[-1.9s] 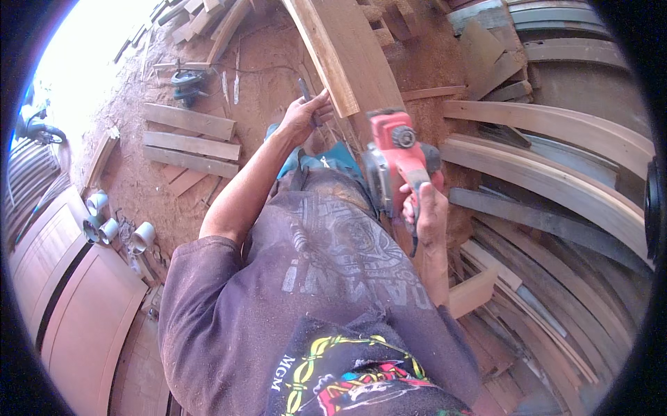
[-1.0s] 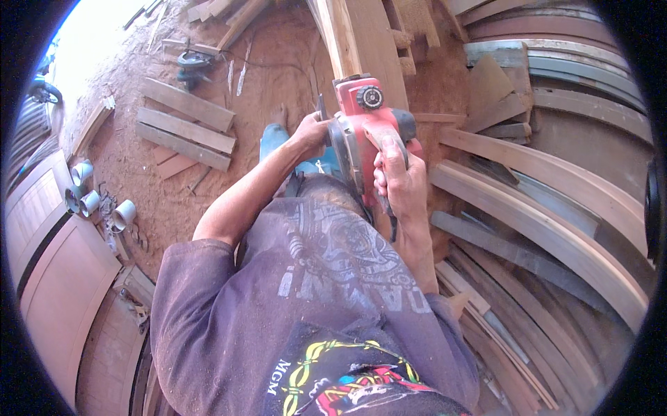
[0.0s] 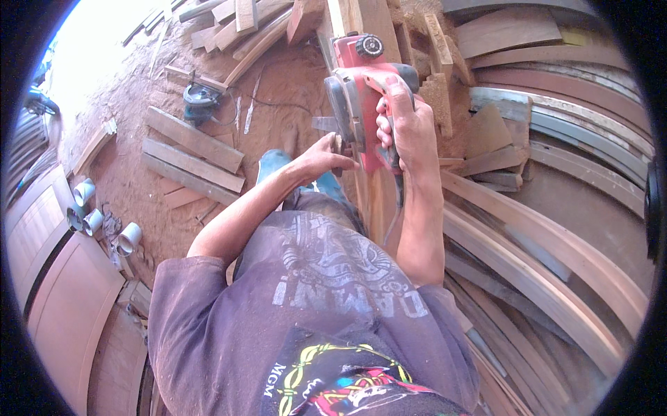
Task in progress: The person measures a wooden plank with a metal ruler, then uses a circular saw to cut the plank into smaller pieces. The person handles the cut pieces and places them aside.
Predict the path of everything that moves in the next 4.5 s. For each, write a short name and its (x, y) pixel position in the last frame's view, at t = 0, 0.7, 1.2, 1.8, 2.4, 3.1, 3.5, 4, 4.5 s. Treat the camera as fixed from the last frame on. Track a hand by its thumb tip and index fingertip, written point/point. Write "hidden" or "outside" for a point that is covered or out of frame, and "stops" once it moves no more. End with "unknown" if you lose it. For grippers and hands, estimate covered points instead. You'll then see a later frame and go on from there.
red electric hand planer: (365, 99) (359, 27) outside outside (426, 227) (398, 248) stops
metal try square ruler: (328, 127) (344, 118) (345, 120) (345, 118) (343, 111) (265, 140) (267, 125) (409, 205) (426, 210)
long squared wooden plank: (363, 166) (372, 136) (361, 105) (352, 80) (352, 83) (345, 82) (350, 110) (361, 107) (362, 87)
left hand: (359, 164)/(354, 148) (372, 153)/(351, 127) (374, 157)/(349, 130) (376, 152)/(356, 121) (366, 135)/(359, 126) (251, 119)/(255, 115) (268, 182)/(264, 148) (365, 232)/(369, 211) (363, 241)/(364, 215)
right hand: (389, 80)/(375, 109) outside/(360, 15) outside outside (443, 241)/(425, 249) (406, 260)/(398, 262) (350, 215)/(373, 200) (359, 239)/(385, 219) (362, 249)/(390, 225)

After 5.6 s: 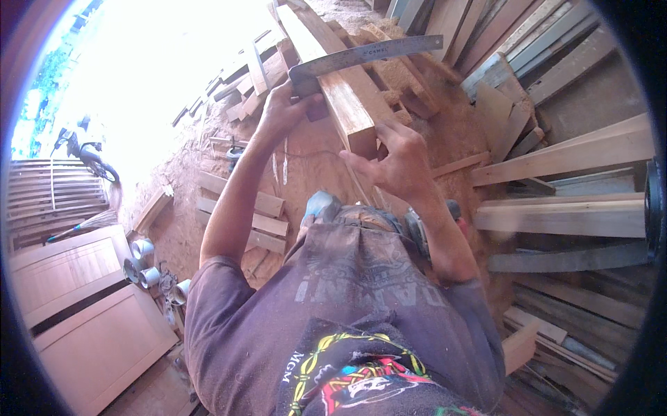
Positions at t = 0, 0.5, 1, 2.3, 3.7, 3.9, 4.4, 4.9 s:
metal try square ruler: (352, 58) (332, 28) (315, 16) (297, 18) (392, 66) (392, 63) (255, 124) (343, 183)
long squared wooden plank: (336, 83) (346, 90) (329, 69) (334, 67) (329, 54) (328, 51) (349, 120) (360, 135)
left hand: (320, 99)/(317, 87) (302, 57)/(299, 55) (292, 39)/(291, 37) (288, 35)/(288, 35) (349, 118)/(341, 96) (350, 117)/(341, 97) (262, 160)/(256, 154) (365, 199)/(346, 191)
right hand: (347, 154)/(368, 136) (370, 162)/(384, 136) (380, 182)/(397, 149) (397, 191)/(418, 168) (355, 119)/(375, 86) (357, 116)/(377, 84) (376, 192)/(391, 171) (440, 238)/(441, 237)

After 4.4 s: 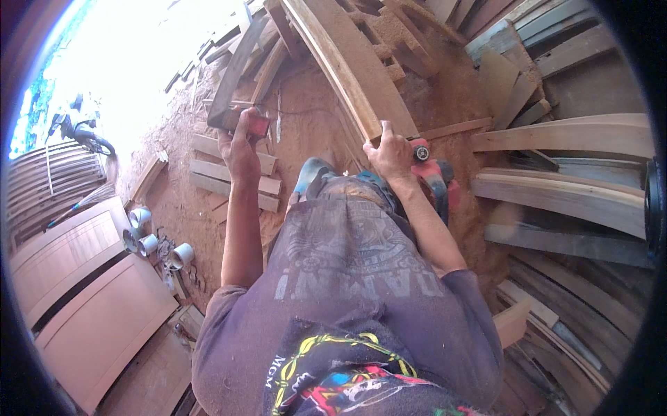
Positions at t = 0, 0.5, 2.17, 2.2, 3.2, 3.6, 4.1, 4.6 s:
red electric hand planer: (432, 174) (427, 184) (358, 92) (361, 89) (428, 212) (426, 210) (438, 222) (438, 222)
metal try square ruler: (235, 78) (334, 134) (355, 138) (354, 137) (246, 75) (250, 73) (375, 97) (387, 66)
long squared wooden plank: (339, 71) (351, 86) (331, 62) (333, 58) (339, 70) (339, 70) (342, 62) (336, 42)
left hand: (242, 112)/(238, 108) (356, 151)/(337, 143) (375, 152)/(355, 142) (373, 152)/(353, 144) (244, 118)/(244, 110) (247, 130)/(244, 123) (343, 131)/(341, 117) (348, 104)/(346, 91)
right hand: (366, 143)/(382, 121) (432, 194)/(435, 194) (377, 77)/(376, 102) (377, 70)/(374, 96) (440, 223)/(432, 232) (435, 202)/(449, 198) (363, 133)/(377, 122) (358, 116)/(377, 102)

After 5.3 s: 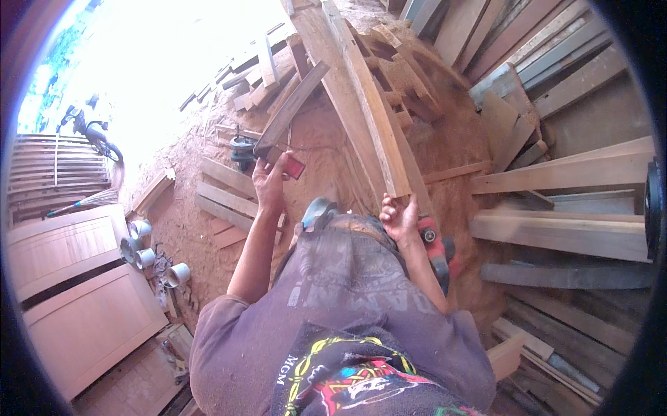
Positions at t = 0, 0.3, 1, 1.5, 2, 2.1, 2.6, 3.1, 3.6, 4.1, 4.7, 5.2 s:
metal try square ruler: (288, 112) (288, 119) (282, 103) (416, 153) (470, 302) (454, 298) hidden hidden hidden hidden hidden hidden
long squared wooden plank: (370, 99) (373, 100) (342, 49) (341, 67) stops
left hand: (283, 154)/(280, 149) (284, 157)/(281, 152) (279, 141)/(276, 137) (365, 182)/(369, 174) (372, 210)/(374, 206) (366, 210)/(366, 206) (318, 192)/(321, 193) (246, 191)/(250, 192) (300, 205)/(279, 209) (310, 210)/(298, 212) (295, 205)/(290, 208) (289, 206)/(286, 207)
right hand: (411, 187)/(388, 194) (390, 189)/(413, 183) (365, 122)/(384, 104) (354, 186)/(375, 159) (428, 324)/(444, 310) (417, 325)/(429, 308) (461, 289)/(473, 286) (330, 176)/(335, 166) (307, 147)/(311, 147) (281, 172)/(283, 171) (251, 170)/(255, 165) (250, 162)/(256, 161)

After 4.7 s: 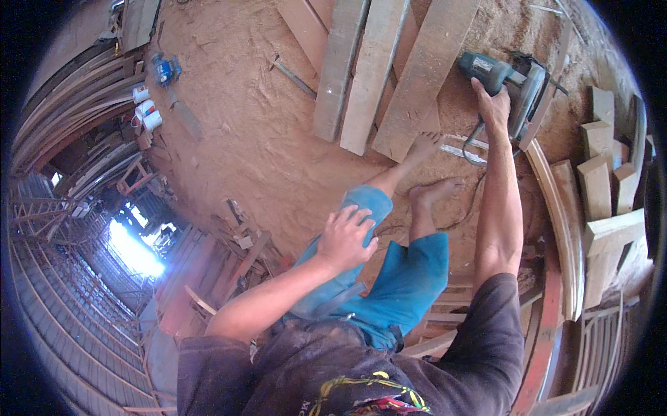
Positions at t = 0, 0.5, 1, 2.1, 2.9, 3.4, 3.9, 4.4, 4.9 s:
teal circular saw: (511, 85) (504, 211) outside outside outside outside outside outside outside
left hand: (373, 241)/(371, 224) (375, 220)/(376, 201) (381, 161)/(382, 148) (308, 404)/(318, 400) outside (385, 415)/(423, 400) (388, 415)/(426, 400) outside/(432, 402) outside/(437, 403)
right hand: (473, 78)/(485, 79) (477, 192)/(479, 189) outside/(388, 408) (320, 404)/(335, 408) (315, 414)/(326, 409) outside/(330, 414) outside/(333, 414) outside/(338, 415) outside

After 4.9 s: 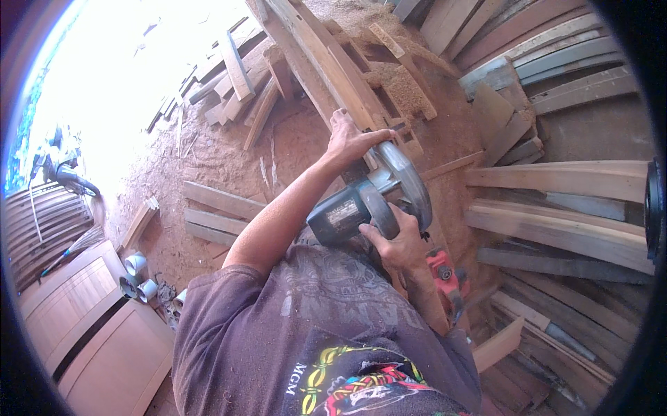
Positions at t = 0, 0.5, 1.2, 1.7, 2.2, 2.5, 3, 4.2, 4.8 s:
long squared wooden plank: (336, 71) (332, 69) (324, 61) (321, 54) (322, 56) (323, 56) (323, 56) (323, 45) (320, 45)
teal circular saw: (371, 200) (370, 196) (368, 188) (367, 186) (368, 185) (368, 184) (368, 183) (358, 182) (354, 177)
left hand: (393, 135)/(348, 114) (387, 130)/(350, 113) (383, 122)/(359, 108) (380, 118)/(352, 107) (375, 114)/(337, 102) (373, 114)/(336, 101) (376, 113)/(332, 98) (380, 111)/(356, 100) (371, 109)/(334, 94)
right hand: (365, 226)/(373, 221) (361, 222)/(369, 215) (355, 215)/(363, 201) (349, 208)/(356, 194) (347, 209)/(355, 192) (347, 208)/(355, 191) (349, 208)/(356, 190) (346, 207)/(354, 192) (344, 204)/(349, 190)

